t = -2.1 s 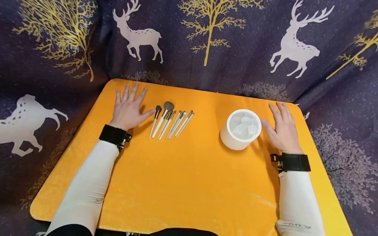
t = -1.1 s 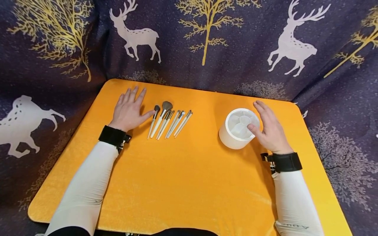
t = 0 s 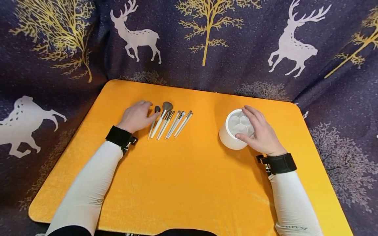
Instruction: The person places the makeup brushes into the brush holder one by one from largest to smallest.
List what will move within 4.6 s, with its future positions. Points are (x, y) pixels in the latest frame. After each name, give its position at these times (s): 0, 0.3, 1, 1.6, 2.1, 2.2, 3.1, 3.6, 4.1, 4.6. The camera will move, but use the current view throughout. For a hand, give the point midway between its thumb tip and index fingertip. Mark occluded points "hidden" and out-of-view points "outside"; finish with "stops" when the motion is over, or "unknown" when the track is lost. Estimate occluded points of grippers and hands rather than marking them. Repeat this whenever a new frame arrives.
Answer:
large fluffy makeup brush with white handle: (161, 119) (161, 119) (161, 119) (161, 120) (161, 120) (161, 119) (161, 117) (160, 115) (160, 109) (159, 106)
left hand: (154, 110) (157, 114) (159, 118) (160, 118) (160, 118) (160, 118) (159, 117) (159, 115) (158, 111) (157, 107)

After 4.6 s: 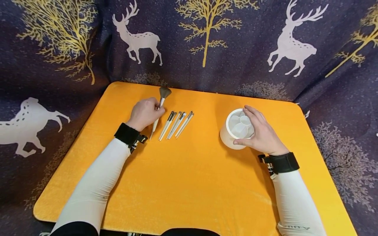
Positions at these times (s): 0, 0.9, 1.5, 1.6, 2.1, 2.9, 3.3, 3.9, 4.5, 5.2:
large fluffy makeup brush with white handle: (160, 106) (163, 102) (170, 100) (171, 100) (176, 98) (185, 97) (189, 97) (197, 97) (207, 97) (221, 98)
left hand: (158, 108) (162, 103) (169, 101) (170, 101) (175, 99) (185, 98) (188, 99) (196, 101) (207, 100) (220, 102)

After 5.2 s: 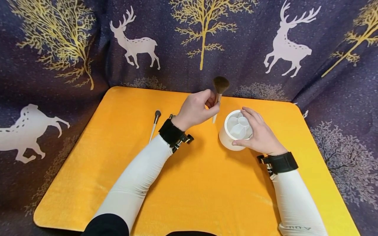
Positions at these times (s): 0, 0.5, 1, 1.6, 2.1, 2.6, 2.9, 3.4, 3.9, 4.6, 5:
large fluffy makeup brush with white handle: (217, 100) (225, 100) (231, 102) (236, 108) (236, 119) stops
left hand: (216, 103) (224, 104) (230, 106) (235, 113) (233, 113) (220, 109) (214, 108) (203, 106) (192, 104) (176, 104) (169, 104)

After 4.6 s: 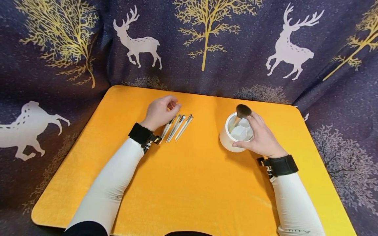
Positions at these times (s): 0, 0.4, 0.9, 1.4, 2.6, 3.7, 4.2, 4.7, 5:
left hand: (178, 104) (171, 104) (162, 104) (156, 107) (155, 117) (156, 122) (155, 122) (156, 120) (158, 118)

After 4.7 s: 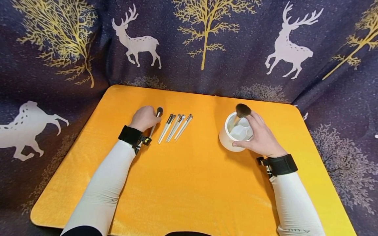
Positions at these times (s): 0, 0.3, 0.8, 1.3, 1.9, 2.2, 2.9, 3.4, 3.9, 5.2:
medium makeup brush with slim white handle: (155, 125) (157, 121) (161, 116) (165, 111) (172, 106) (176, 106) (182, 105) (189, 103) (195, 102) (215, 107)
left hand: (156, 120) (157, 117) (161, 109) (165, 104) (173, 101) (176, 101) (183, 100) (190, 100) (196, 98) (218, 105)

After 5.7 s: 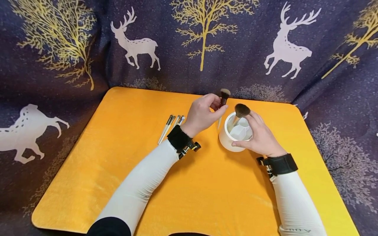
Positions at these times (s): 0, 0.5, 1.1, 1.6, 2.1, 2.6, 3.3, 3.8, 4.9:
medium makeup brush with slim white handle: (221, 109) (228, 108) (230, 110) (230, 116) (228, 123) stops
left hand: (223, 106) (230, 106) (232, 107) (234, 113) (230, 107) (220, 104) (197, 102) (184, 101) (172, 105)

